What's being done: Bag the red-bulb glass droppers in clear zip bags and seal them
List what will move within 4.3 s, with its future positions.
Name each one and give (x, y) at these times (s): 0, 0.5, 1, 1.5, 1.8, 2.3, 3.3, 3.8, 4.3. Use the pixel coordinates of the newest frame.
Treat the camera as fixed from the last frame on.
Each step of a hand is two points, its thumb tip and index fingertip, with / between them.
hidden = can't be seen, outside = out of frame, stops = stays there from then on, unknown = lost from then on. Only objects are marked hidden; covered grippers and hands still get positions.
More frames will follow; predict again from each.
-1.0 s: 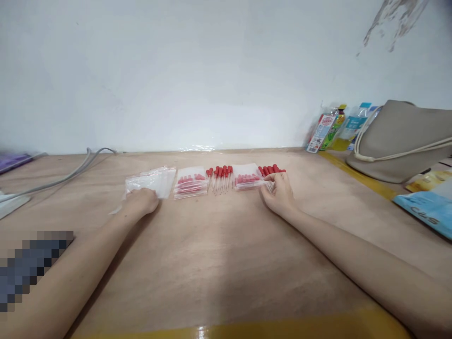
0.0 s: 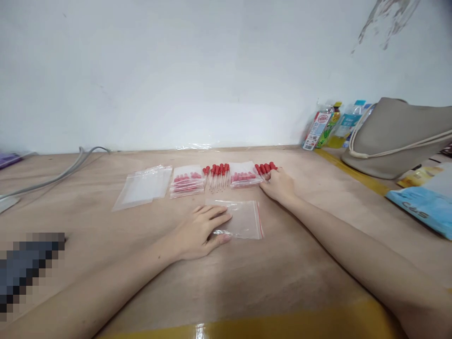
clear zip bag: (235, 219) (236, 217) (232, 216) (231, 216) (232, 215) (233, 214) (227, 215) (230, 216) (233, 214)
red-bulb glass dropper: hidden hidden (268, 183) (266, 191) (263, 192) (256, 198) (242, 208) (238, 210) (233, 215)
left hand: (229, 239)/(235, 217) (226, 233)/(231, 212) (218, 230)/(225, 212) (221, 231)/(225, 212) unknown
right hand: (261, 181)/(266, 181) (265, 181)/(265, 184) (258, 184)/(266, 178) (257, 193)/(265, 186) (257, 187)/(260, 192) (252, 199)/(261, 190) (251, 209)/(250, 204) (249, 210)/(249, 208) (245, 207)/(246, 209)

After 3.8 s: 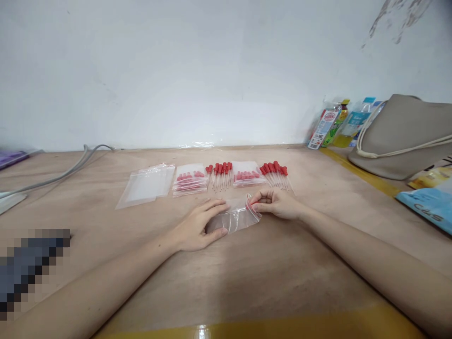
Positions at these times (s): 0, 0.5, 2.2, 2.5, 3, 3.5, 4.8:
red-bulb glass dropper: (241, 209) (236, 214) (237, 221) stops
red-bulb glass dropper: hidden hidden hidden (272, 168) (271, 187) (249, 206) (236, 216)
left hand: (226, 231)/(232, 207) (226, 230)/(232, 211) (225, 229)/(221, 220) (225, 229)/(221, 220) (225, 229)/(221, 221) (226, 229)/(228, 206) (226, 231)/(230, 212)

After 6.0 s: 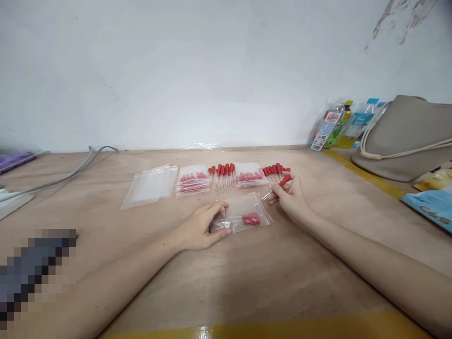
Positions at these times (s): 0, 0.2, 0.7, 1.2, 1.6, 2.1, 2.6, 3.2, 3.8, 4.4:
red-bulb glass dropper: (277, 187) (258, 200) (250, 207) (238, 213) stops
red-bulb glass dropper: hidden hidden hidden hidden hidden (292, 178) (296, 175) (268, 193) (247, 206) (236, 208)
left hand: (229, 232)/(224, 221) (229, 232)/(225, 220) (229, 232)/(231, 209) (230, 231)/(233, 210) (229, 232)/(231, 213) (229, 232)/(225, 220) (230, 232)/(224, 220) (230, 231)/(224, 221) (230, 230)/(231, 209) (229, 231)/(231, 209)
right hand: (269, 183)/(280, 175) (267, 185)/(268, 187) (259, 208)/(259, 203) (255, 207)/(256, 207) (272, 185)/(270, 183) (283, 176)/(289, 176) (286, 168)/(289, 163) (272, 182)/(278, 179) (254, 203)/(251, 204) (253, 204)/(250, 203)

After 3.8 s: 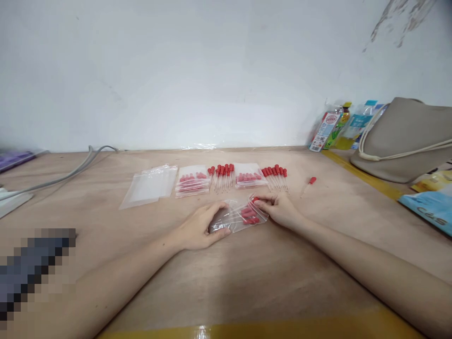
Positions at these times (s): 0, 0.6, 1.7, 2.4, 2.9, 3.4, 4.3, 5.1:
clear zip bag: (239, 215) (238, 214) (238, 213) (238, 214) (238, 214) (239, 213) (236, 214) (253, 200)
red-bulb glass dropper: (246, 206) (235, 208) (236, 210) (236, 210) (236, 211) (236, 210) hidden hidden
red-bulb glass dropper: (308, 186) (308, 186) (309, 187) (262, 192) (247, 205) (237, 207) hidden hidden
left hand: (229, 231)/(230, 209) (228, 231)/(231, 209) (229, 232)/(232, 212) (228, 232)/(230, 212) (228, 230)/(231, 205) (229, 230)/(231, 206) (229, 231)/(236, 209) (228, 224)/(231, 197)
right hand: (253, 203)/(250, 204) (252, 204)/(249, 203) (304, 184)/(310, 172) (269, 182)/(274, 182) (255, 203)/(253, 206) (253, 205)/(247, 207) (251, 206)/(243, 202) (265, 182)/(264, 185)

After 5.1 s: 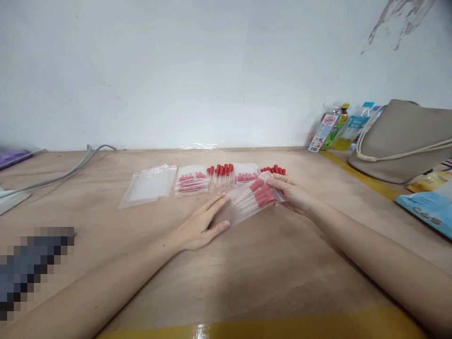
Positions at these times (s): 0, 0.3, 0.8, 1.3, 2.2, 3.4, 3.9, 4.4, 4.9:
clear zip bag: (252, 200) (262, 163) (247, 174) stops
clear zip bag: (140, 189) (140, 189) (140, 189) (140, 190) (242, 221) (232, 211) stops
red-bulb glass dropper: hidden hidden hidden hidden (275, 180) (264, 177) (261, 190) (275, 195) (267, 200)
left hand: (228, 224)/(230, 197) (229, 225)/(229, 198) (228, 225)/(231, 205) (167, 182)/(155, 177) (232, 247)/(243, 224) (226, 223)/(231, 214) stops
right hand: (265, 181)/(263, 185) (271, 161)/(272, 161) (252, 182)/(255, 193) (253, 198)/(259, 208) (273, 182)/(275, 182) (269, 162)/(270, 167) (258, 187)/(252, 191) (277, 198)/(276, 200) (266, 205)/(265, 207)

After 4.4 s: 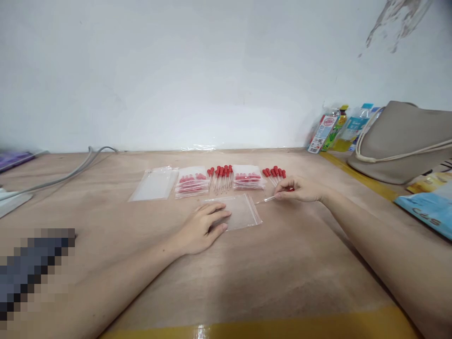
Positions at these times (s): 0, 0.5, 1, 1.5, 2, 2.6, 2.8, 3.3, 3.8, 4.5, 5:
red-bulb glass dropper: (275, 196) (267, 201) (248, 203) (241, 209) (234, 211) (233, 218) stops
red-bulb glass dropper: hidden hidden hidden hidden hidden hidden hidden (284, 180) (288, 181) (291, 179) (293, 177)
left hand: (226, 225)/(231, 214) (226, 225)/(232, 212) (227, 225)/(232, 210) (227, 225)/(231, 210) (221, 222)/(228, 212) (219, 218)/(224, 213) stops
right hand: (277, 199)/(276, 201) (266, 206)/(265, 208) (257, 206)/(254, 199) (254, 208)/(250, 207) (245, 207)/(252, 204) (248, 208)/(252, 208) (253, 200)/(259, 192) (276, 180)/(279, 177) (281, 181)/(283, 178) unknown

